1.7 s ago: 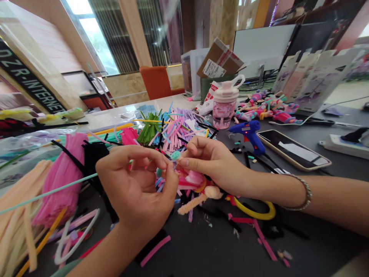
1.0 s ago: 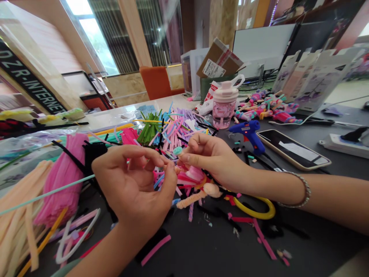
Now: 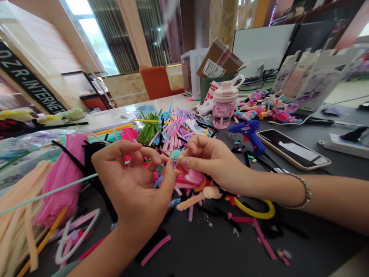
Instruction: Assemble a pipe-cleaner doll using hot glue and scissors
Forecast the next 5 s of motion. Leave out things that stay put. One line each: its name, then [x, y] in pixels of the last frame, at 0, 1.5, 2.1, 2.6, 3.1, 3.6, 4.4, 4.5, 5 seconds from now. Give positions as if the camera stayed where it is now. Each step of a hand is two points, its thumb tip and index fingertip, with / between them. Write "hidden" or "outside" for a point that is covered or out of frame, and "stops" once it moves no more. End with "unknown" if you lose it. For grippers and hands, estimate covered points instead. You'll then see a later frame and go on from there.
left hand: [174, 163]/[142, 156] [174, 163]/[144, 156] [173, 163]/[142, 153] [175, 165]/[144, 147] [179, 166]/[148, 149] [174, 163]/[145, 150] [178, 165]/[146, 155] [180, 166]/[149, 156] [182, 166]/[150, 153]

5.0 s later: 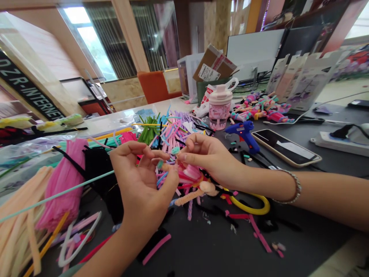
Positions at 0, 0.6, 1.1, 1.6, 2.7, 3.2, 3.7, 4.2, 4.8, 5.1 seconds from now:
left hand: [179, 165]/[150, 154] [175, 164]/[146, 151] [171, 161]/[143, 151] [169, 159]/[141, 150] [175, 161]/[144, 150] [153, 153]/[127, 145] [162, 150]/[136, 145] [164, 149]/[141, 143] [161, 153]/[141, 143] [161, 154]/[140, 144]
right hand: [176, 157]/[193, 153] [175, 160]/[192, 155] [177, 158]/[193, 152] [179, 152]/[193, 149] [176, 161]/[192, 155] [179, 154]/[193, 150] [179, 155]/[186, 150] stops

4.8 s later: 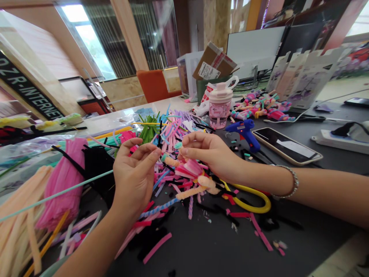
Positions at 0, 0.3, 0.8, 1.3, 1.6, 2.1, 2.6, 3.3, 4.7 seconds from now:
pipe-cleaner doll with pink skirt: [194, 170] [193, 170] [193, 170] [193, 170] [193, 171] [193, 171] [193, 165] [193, 162] [193, 161]
left hand: [161, 152]/[140, 141] [161, 152]/[139, 142] [161, 156]/[139, 143] [162, 158]/[140, 142] [162, 158]/[140, 141] [160, 155]/[138, 140] [163, 156]/[138, 137] [160, 152]/[133, 141] [164, 154]/[135, 144]
right hand: [179, 154]/[185, 148] [179, 154]/[185, 148] [180, 154]/[185, 147] [179, 153]/[185, 147] [179, 154]/[184, 147] [179, 154]/[186, 147] [181, 146]/[188, 142] [183, 144]/[189, 139] [184, 143]/[189, 140]

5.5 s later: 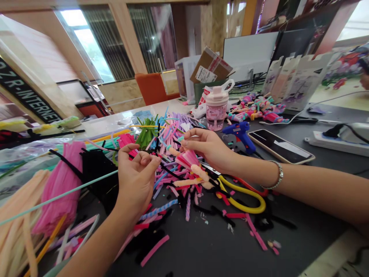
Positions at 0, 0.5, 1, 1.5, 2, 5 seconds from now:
pipe-cleaner doll with pink skirt: [190, 163] [192, 160] [197, 160] [194, 174] [186, 179] [195, 188]
left hand: [164, 160]/[138, 148] [165, 159]/[142, 149] [180, 171]/[163, 157] [208, 208]/[203, 186] [210, 196]/[208, 189] [204, 208]/[211, 199]
right hand: [181, 145]/[186, 140] [183, 139]/[189, 134] [184, 134]/[190, 125] [187, 135]/[203, 128] [261, 137]/[266, 141] [288, 128]/[283, 137]

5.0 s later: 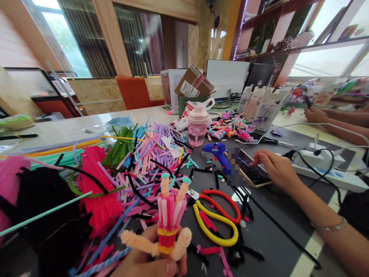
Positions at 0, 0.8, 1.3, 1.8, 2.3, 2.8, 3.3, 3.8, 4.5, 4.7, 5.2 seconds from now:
pipe-cleaner doll with pink skirt: [168, 229] hidden hidden hidden [177, 229] [175, 228] [179, 234] [177, 229] [176, 232] [176, 231] [178, 235]

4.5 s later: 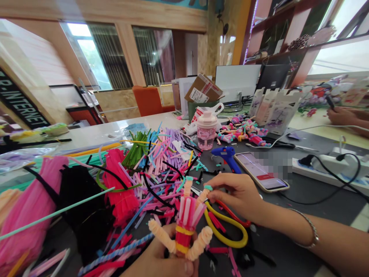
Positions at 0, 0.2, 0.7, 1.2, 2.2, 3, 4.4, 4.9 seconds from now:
pipe-cleaner doll with pink skirt: [186, 225] [186, 223] [188, 228] [190, 233] [184, 221] [189, 231] [193, 237] [189, 225]
left hand: [193, 268]/[192, 247] [192, 267]/[193, 249] [195, 268]/[196, 257] outside/[198, 259] [191, 258]/[193, 246] outside/[193, 261] unknown
right hand: [206, 194]/[204, 193] [207, 198]/[203, 191] [206, 199]/[204, 197] [207, 200]/[204, 200] [207, 190]/[201, 192] [210, 204]/[209, 200] [211, 208]/[207, 202] [207, 204]/[200, 195]

